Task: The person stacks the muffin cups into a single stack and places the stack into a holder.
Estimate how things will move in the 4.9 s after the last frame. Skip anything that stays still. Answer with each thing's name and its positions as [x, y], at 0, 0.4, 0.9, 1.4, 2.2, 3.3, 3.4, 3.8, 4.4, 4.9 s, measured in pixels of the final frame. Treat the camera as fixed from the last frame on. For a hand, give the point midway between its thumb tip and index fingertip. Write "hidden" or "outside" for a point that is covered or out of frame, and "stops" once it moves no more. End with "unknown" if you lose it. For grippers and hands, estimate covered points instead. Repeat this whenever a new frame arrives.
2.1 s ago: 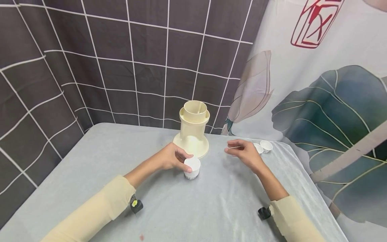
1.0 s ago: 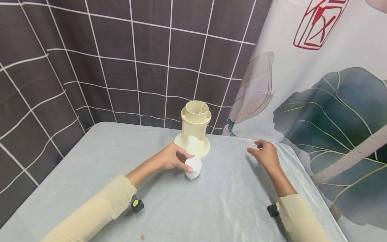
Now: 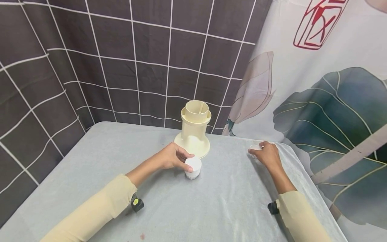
white paper muffin cup: [255, 150] [254, 150] [251, 149] [242, 146] [223, 147] [203, 152] [202, 153] [196, 157] [193, 161] [193, 162]
right hand: [259, 149] [258, 150] [254, 148] [244, 145] [224, 146] [203, 152] [201, 153] [197, 158] [196, 162] [196, 165]

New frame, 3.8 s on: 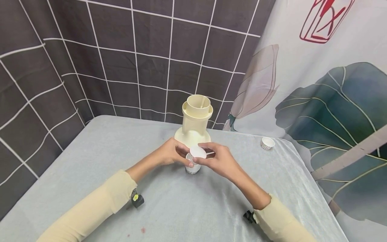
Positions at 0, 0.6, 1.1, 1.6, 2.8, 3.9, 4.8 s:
right hand: [199, 153] [197, 158] [197, 160] [198, 162] [207, 158] [224, 151] [232, 146]

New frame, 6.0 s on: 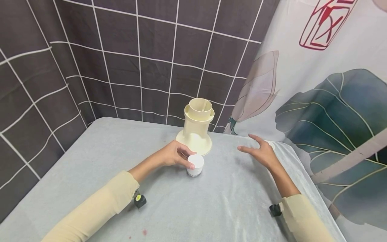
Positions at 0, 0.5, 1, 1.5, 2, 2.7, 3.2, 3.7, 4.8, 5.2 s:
white paper muffin cup: [268, 146] [268, 146] [268, 146] [268, 146] [268, 146] [267, 146] [266, 146] [257, 142] [207, 142] [202, 147]
right hand: [248, 140] [253, 140] [260, 139] [265, 139] [269, 141] [274, 146] [273, 147] [262, 141] [209, 144] [202, 149]

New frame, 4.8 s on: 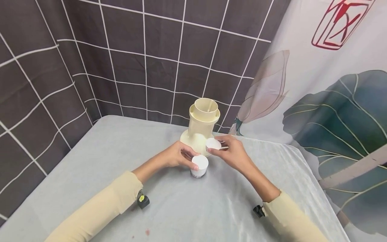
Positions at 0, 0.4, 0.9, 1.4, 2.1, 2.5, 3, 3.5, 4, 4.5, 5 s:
stack of white muffin cups: [199, 167] [198, 168] [198, 170] [198, 171] [198, 169] [199, 169] [199, 168] [199, 165] [200, 156] [203, 145] [204, 132]
white paper muffin cup: [213, 145] [207, 150] [202, 158] [201, 161] [200, 161] [201, 162] [201, 161] hidden hidden hidden hidden
left hand: [200, 164] [200, 164] [200, 164] [201, 160] [200, 162] [200, 162] [200, 161] [199, 162] [199, 152] [201, 140] [203, 127]
right hand: [214, 145] [207, 150] [203, 159] [203, 163] [203, 166] [203, 166] [202, 165] [203, 164] [206, 153] [209, 141] [212, 128]

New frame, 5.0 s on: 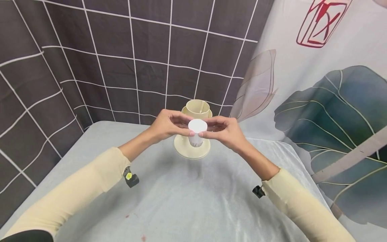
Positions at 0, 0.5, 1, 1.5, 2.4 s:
stack of white muffin cups: [197, 133] [199, 119] [200, 103] [200, 100] [198, 107]
left hand: [195, 128] [198, 112] [201, 92] [202, 92] [198, 105]
right hand: [204, 128] [206, 112] [208, 93] [206, 91] [202, 103]

